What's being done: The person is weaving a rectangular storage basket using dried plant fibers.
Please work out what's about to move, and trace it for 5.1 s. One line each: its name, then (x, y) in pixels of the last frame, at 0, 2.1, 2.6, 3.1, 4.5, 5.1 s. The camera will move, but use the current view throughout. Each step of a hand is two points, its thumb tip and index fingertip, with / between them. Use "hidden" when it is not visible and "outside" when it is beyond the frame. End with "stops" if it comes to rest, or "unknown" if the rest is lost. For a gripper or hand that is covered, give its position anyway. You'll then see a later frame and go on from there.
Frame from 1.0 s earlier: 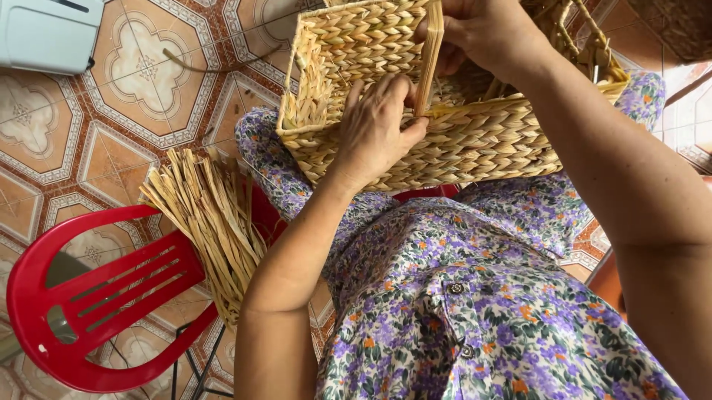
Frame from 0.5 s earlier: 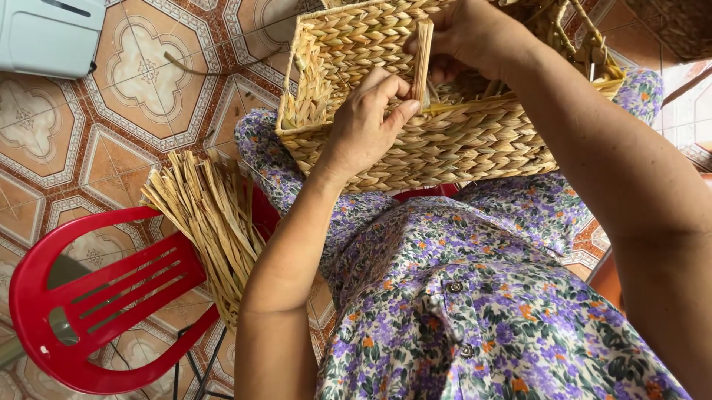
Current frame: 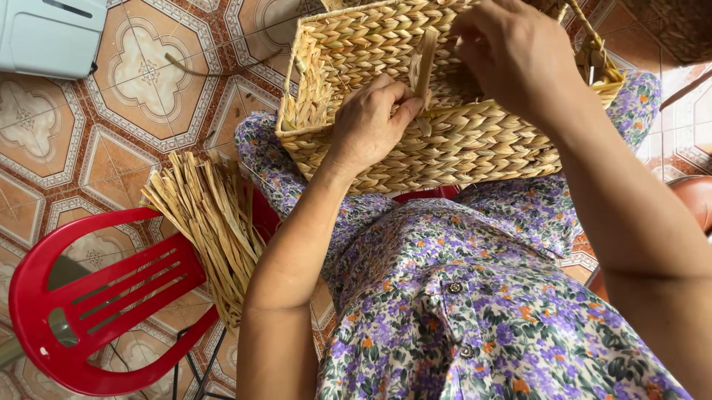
dried fiber strand: (424, 67) (447, 49) (450, 49) (455, 51) (438, 83) (406, 174)
left hand: (421, 104)/(409, 106) (430, 92)/(428, 97) (444, 118)/(424, 95) (434, 121)/(419, 99) (429, 102)/(421, 108) (425, 98)/(413, 101)

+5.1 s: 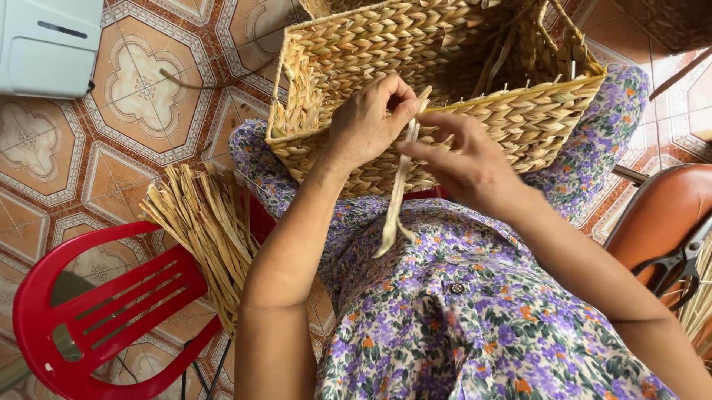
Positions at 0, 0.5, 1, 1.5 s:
rectangular woven basket: (432, 96) (431, 95) (458, 93) (450, 108)
dried fiber strand: (400, 178) (409, 172) (523, 107) (549, 48)
left hand: (416, 101)/(405, 105) (414, 102)/(403, 106) (440, 118)/(439, 109) (500, 101)/(508, 96)
right hand: (428, 165)/(407, 151) (417, 156)/(417, 146) (529, 136)/(517, 138) outside

